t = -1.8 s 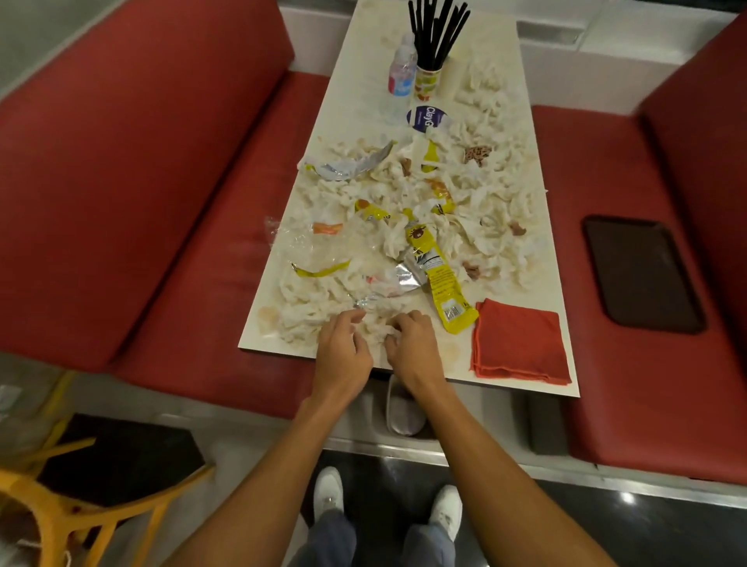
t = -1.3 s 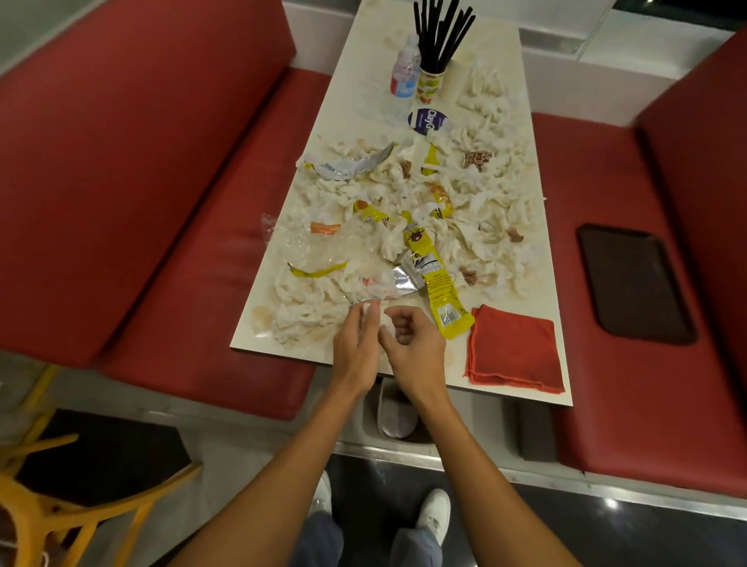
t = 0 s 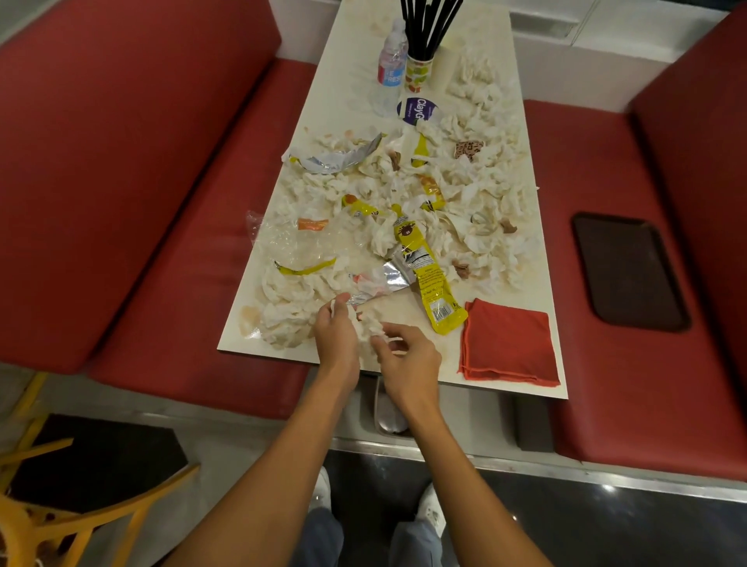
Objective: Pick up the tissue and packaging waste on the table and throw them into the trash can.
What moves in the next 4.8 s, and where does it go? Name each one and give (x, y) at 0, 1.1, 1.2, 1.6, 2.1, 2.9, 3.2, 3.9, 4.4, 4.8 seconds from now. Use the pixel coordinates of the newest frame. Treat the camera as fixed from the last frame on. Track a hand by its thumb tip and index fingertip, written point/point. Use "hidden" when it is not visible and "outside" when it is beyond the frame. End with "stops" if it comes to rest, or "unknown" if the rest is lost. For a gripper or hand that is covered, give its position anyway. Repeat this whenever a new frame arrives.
crumpled white tissue wad: (364, 324) (310, 347) (306, 345) (294, 348) (304, 349) (339, 362) (383, 416) (403, 423) (404, 395) (400, 406)
small crumpled white tissue: (365, 275) (365, 275) (355, 278) (337, 281) (373, 272) (412, 324) (439, 401) (440, 422) (423, 404) (410, 403)
left hand: (341, 302)/(352, 295) (334, 331)/(323, 333) (329, 334)/(321, 334) (320, 335)/(311, 336) (330, 339)/(321, 338) (357, 354)/(356, 347) (395, 403)/(396, 394) (390, 407)/(398, 412) (406, 400)/(408, 397) (398, 406)/(400, 398)
right hand: (378, 335)/(383, 325) (359, 297)/(366, 270) (336, 284)/(356, 259) (326, 293)/(337, 276) (371, 287)/(372, 261) (396, 331)/(405, 324) (429, 407)/(437, 400) (429, 424)/(434, 411) (418, 407)/(421, 400) (398, 413)/(406, 399)

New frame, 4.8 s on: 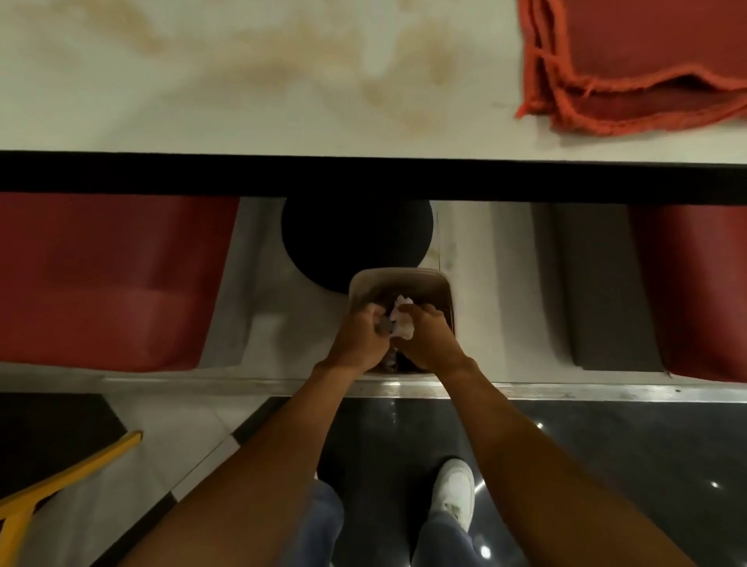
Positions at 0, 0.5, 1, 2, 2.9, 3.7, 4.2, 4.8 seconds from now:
crumpled white tissue wad: (384, 324) (383, 361) (383, 361) hidden hidden hidden hidden hidden
small crumpled white tissue: (403, 318) (401, 369) (401, 369) hidden hidden hidden hidden hidden
left hand: (384, 325)/(387, 312) (363, 348)/(371, 327) (247, 347)/(290, 307) outside unknown
right hand: (388, 337)/(401, 315) (396, 356)/(397, 325) (381, 421)/(345, 335) outside unknown

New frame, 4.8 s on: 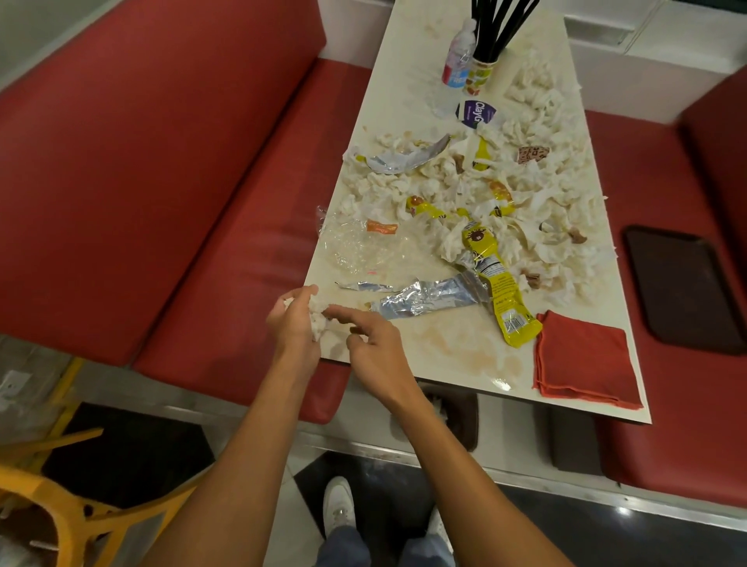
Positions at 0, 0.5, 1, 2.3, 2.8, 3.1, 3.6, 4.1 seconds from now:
large crumpled white tissue wad: (313, 317) (326, 311) (328, 310) (392, 348) (456, 447) (452, 433) (441, 412) hidden
silver foil wrapper: (427, 297) (412, 300) (419, 298) (443, 348) (506, 441) (485, 434) (449, 410) (441, 419)
thin yellow and silver wrapper strip: (366, 286) (366, 286) (366, 286) (430, 343) (513, 440) hidden hidden hidden
left hand: (320, 293)/(314, 294) (335, 286)/(325, 288) (338, 288)/(328, 289) (404, 334)/(404, 324) (462, 433)/(468, 433) (456, 426)/(457, 422) (447, 422)/(445, 406) (438, 420)/(440, 412)
right hand: (356, 339)/(326, 310) (381, 307)/(445, 280) (428, 315)/(422, 301) (429, 343)/(433, 341) (495, 440)/(498, 437) (476, 436)/(478, 429) (451, 418)/(454, 406) (440, 424)/(443, 411)

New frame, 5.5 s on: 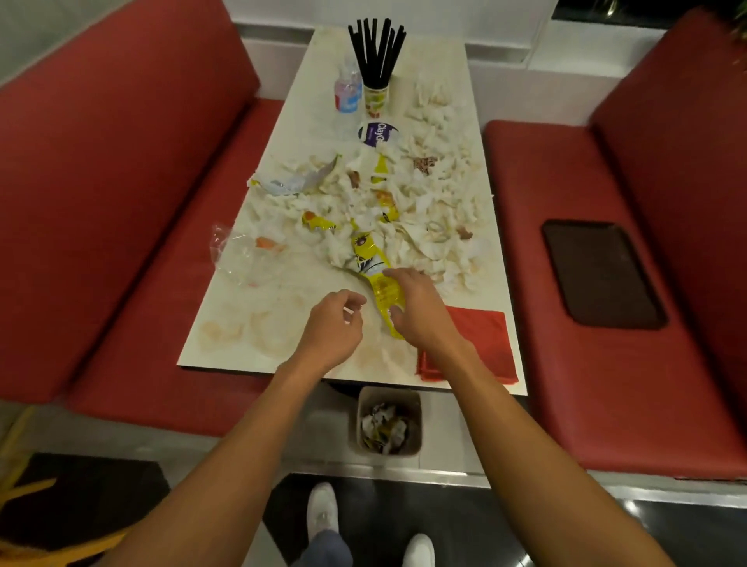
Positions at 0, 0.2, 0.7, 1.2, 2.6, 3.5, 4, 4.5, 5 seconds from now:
long yellow snack bag: (381, 281) (381, 281) (388, 290) (397, 267) (354, 293) (364, 293) (365, 311) (354, 305) (352, 301)
brown-stained tissue scrap: (419, 276) (419, 276) (419, 276) (419, 276) (419, 276) (408, 281) (402, 284) (363, 296) (363, 290)
left hand: (354, 310)/(364, 301) (339, 285)/(351, 274) (331, 267)/(342, 256) (333, 240)/(339, 234) (331, 262)/(347, 273) (364, 250)/(357, 274) (361, 260)/(358, 279) (366, 277)/(366, 281) (361, 275)/(354, 266)
right hand: (396, 311)/(387, 274) (393, 299)/(369, 245) (372, 272)/(364, 264) (398, 236)/(396, 223) (352, 280)/(353, 270) (401, 286)/(406, 268) (386, 280)/(397, 270) (364, 299)/(365, 282) (377, 295)/(379, 283)

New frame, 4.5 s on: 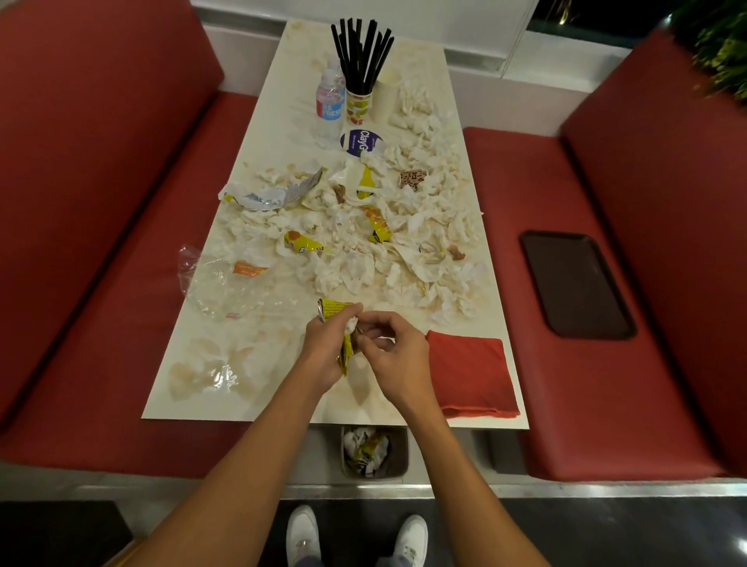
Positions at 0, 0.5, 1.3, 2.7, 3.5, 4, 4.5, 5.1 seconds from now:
long yellow snack bag: (342, 331) (341, 325) (344, 321) (329, 320) (329, 343) (353, 400) (379, 525) (363, 467)
brown-stained tissue scrap: (360, 331) (358, 321) (353, 316) (338, 323) hidden hidden hidden hidden
crumpled white tissue bunch: (432, 293) (432, 293) (428, 279) (389, 270) (392, 323) (420, 396) (439, 512) (398, 455)
left hand: (363, 310)/(362, 314) (356, 307)/(348, 297) (349, 305)/(357, 299) (345, 305)/(335, 292) (331, 332)/(336, 320) (362, 392)/(367, 392) (396, 497)/(392, 519) (371, 452)/(366, 469)
right hand: (363, 338)/(364, 320) (377, 332)/(379, 319) (439, 279)/(419, 276) (375, 286)/(382, 259) (396, 332)/(382, 312) (404, 405)/(400, 388) (424, 512)/(418, 505) (396, 462)/(392, 447)

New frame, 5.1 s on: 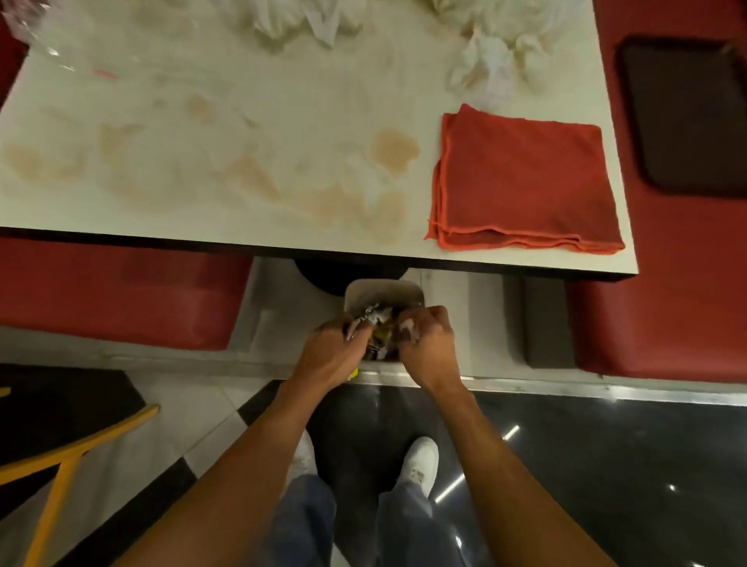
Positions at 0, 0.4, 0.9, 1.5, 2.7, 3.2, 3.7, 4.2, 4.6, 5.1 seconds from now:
long yellow snack bag: (356, 339) (355, 315) (398, 323) (384, 321) (384, 321) hidden hidden hidden hidden hidden
crumpled white tissue bunch: (407, 329) (379, 317) hidden hidden hidden hidden hidden hidden hidden hidden
loose white tissue: (486, 63) (486, 63) (486, 63) (486, 63) (479, 63) (454, 56) (427, 29) (387, 65) (383, 21) (385, 15)
left hand: (368, 320)/(361, 340) (370, 315)/(362, 307) (404, 340)/(388, 300) (383, 344)/(382, 325) (443, 7)/outside outside outside outside (412, 1)/outside outside
right hand: (404, 337)/(400, 319) (377, 336)/(386, 311) (428, 331)/(421, 323) (413, 337)/(404, 325) (508, 85)/(494, 29) (478, 32)/(468, 13) (432, 16)/outside (479, 19)/outside (519, 68)/outside (467, 73)/(472, 58)

